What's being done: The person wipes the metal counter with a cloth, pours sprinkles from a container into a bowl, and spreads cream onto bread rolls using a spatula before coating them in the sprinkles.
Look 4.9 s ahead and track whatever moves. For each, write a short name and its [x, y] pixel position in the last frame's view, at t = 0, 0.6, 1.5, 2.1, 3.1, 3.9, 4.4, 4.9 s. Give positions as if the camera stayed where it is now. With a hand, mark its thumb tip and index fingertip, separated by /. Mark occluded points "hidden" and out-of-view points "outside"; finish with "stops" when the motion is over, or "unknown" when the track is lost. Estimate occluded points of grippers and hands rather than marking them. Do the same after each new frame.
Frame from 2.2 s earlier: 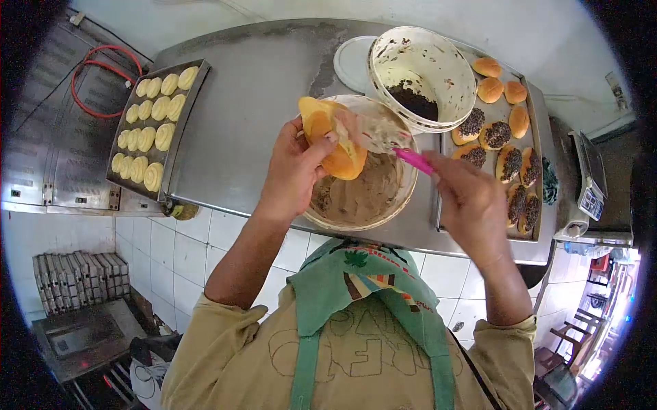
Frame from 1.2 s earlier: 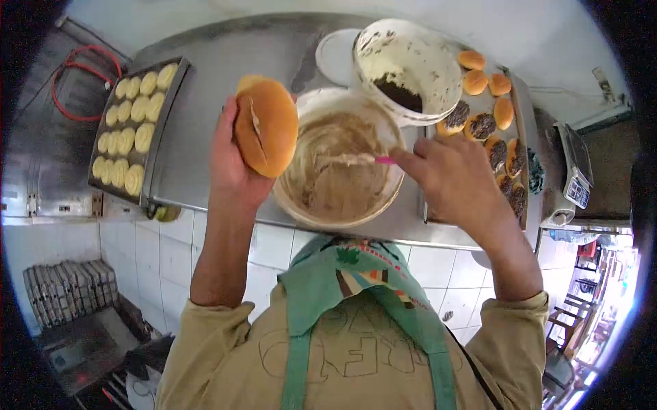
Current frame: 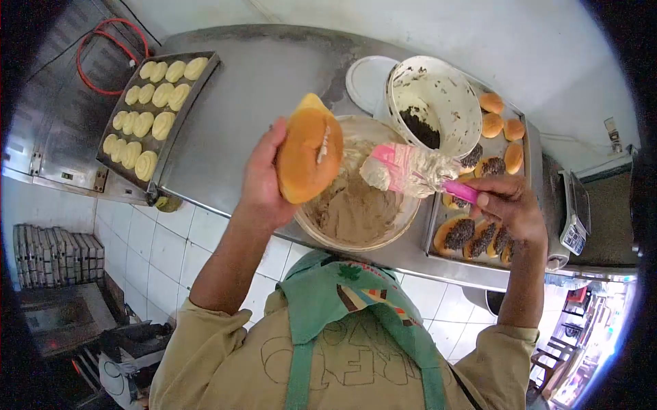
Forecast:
pink spatula: [426, 174] [399, 209] [383, 228] [402, 182] [386, 222] [428, 171] [390, 210] [382, 225]
split bread roll with yellow tip: [309, 151] [338, 169] [339, 163] [338, 181] [344, 169] [343, 189] [342, 169] [334, 164]
left hand: [274, 121]/[314, 118] [310, 136]/[349, 132] [321, 132]/[358, 132] [316, 142]/[356, 144] [325, 134]/[363, 131] [315, 149]/[350, 152] [321, 136]/[357, 131] [311, 134]/[349, 127]
right hand: [478, 198]/[466, 185] [464, 228]/[460, 213] [449, 247]/[442, 232] [467, 214]/[463, 199] [448, 240]/[441, 232] [476, 216]/[476, 200] [449, 240]/[441, 229] [443, 248]/[433, 237]

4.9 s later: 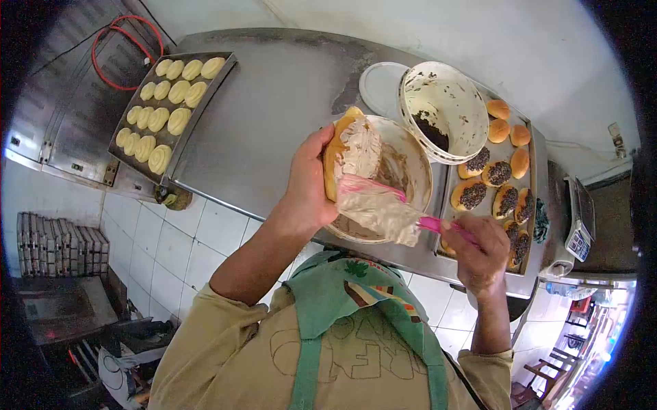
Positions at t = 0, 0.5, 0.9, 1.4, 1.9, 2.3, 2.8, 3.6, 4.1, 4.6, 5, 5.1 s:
pink spatula: [395, 215] [416, 184] [435, 161] [396, 209] [426, 183] [437, 177] [547, 198] [559, 209] [565, 230] [565, 229] [562, 221] [562, 218]
split bread roll with yellow tip: [351, 157] [356, 168] [361, 175] [362, 162] [354, 170] [370, 173] [464, 107] [463, 109] [514, 104] [481, 97] stops
left hand: [331, 127]/[366, 122] [334, 134]/[371, 132] [338, 136]/[379, 143] [342, 130]/[374, 132] [333, 138]/[368, 136] [354, 137]/[395, 144] [473, 112]/[467, 90] [472, 103]/[462, 95] [512, 81]/[519, 95] [485, 78]/[483, 91] stops
right hand: [453, 238]/[443, 226] [470, 222]/[466, 209] [480, 209]/[477, 194] [452, 236]/[445, 226] [471, 226]/[469, 208] [476, 225]/[477, 206] [542, 230]/[547, 218] [549, 238]/[555, 231] [554, 258]/[557, 250] [560, 252]/[561, 246] [560, 245]/[560, 239] [559, 243]/[560, 237]

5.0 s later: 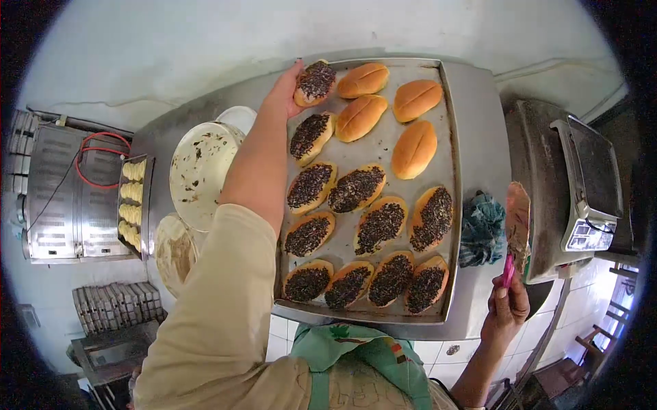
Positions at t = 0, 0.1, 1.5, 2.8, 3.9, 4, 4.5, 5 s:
pink spatula: [516, 238] [513, 234] [512, 235] [132, 261] [180, 271] [180, 280] [182, 280] [152, 258]
split golden bread roll: [362, 80] [362, 80] [364, 80] [156, 283] [140, 262] [143, 262] [142, 261] [149, 260]
left hand: [302, 61]/[323, 72] [303, 63]/[322, 73] [362, 83]/[349, 70] [150, 292]/[146, 266] [133, 269]/[132, 251] [136, 269]/[134, 251] [134, 266]/[134, 250] [138, 264]/[141, 249]
right hand: [501, 291]/[509, 275] [498, 288]/[506, 272] [499, 290]/[506, 273] [159, 293]/[153, 286] [181, 263]/[183, 262] [179, 269]/[181, 269] [180, 276]/[187, 271] [159, 273]/[160, 262]

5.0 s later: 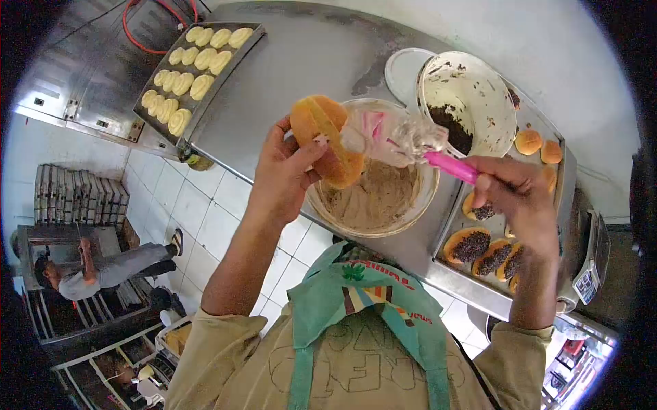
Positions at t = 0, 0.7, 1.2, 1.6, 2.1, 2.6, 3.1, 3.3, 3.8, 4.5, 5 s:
pink spatula: [407, 146] [389, 173] [409, 168] [374, 184] [402, 193] [432, 143] [417, 176] [421, 199] [408, 206] [412, 217] [418, 201]
split golden bread roll: [327, 140] [332, 134] [295, 137] [271, 148] [286, 146] [348, 160] [353, 166] [351, 166] [352, 162] [362, 162] [361, 162]
left hand: [322, 138]/[305, 116] [313, 127]/[312, 116] [263, 115]/[292, 100] [231, 136]/[266, 113] [258, 125]/[278, 113] [326, 126]/[366, 127] [329, 134]/[371, 134] [329, 131]/[367, 132] [332, 123]/[368, 123] [342, 123]/[377, 123] [342, 123]/[378, 124]
right hand: [477, 180]/[467, 165] [464, 221]/[446, 191] [474, 182]/[461, 173] [430, 179]/[408, 175] [462, 184]/[450, 180] [499, 189]/[490, 163] [487, 203]/[482, 186] [491, 216]/[488, 200] [478, 228]/[469, 209] [488, 236]/[481, 217] [482, 236]/[479, 216]

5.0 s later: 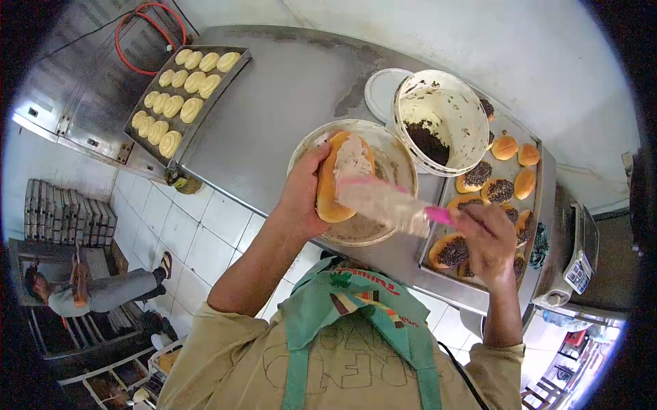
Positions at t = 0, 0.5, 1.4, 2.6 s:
pink spatula: [398, 207] [419, 172] [392, 224] [382, 234]
right hand: [460, 233]/[455, 214] [472, 213]/[468, 193] [457, 239]/[448, 223] [448, 249]/[439, 235]

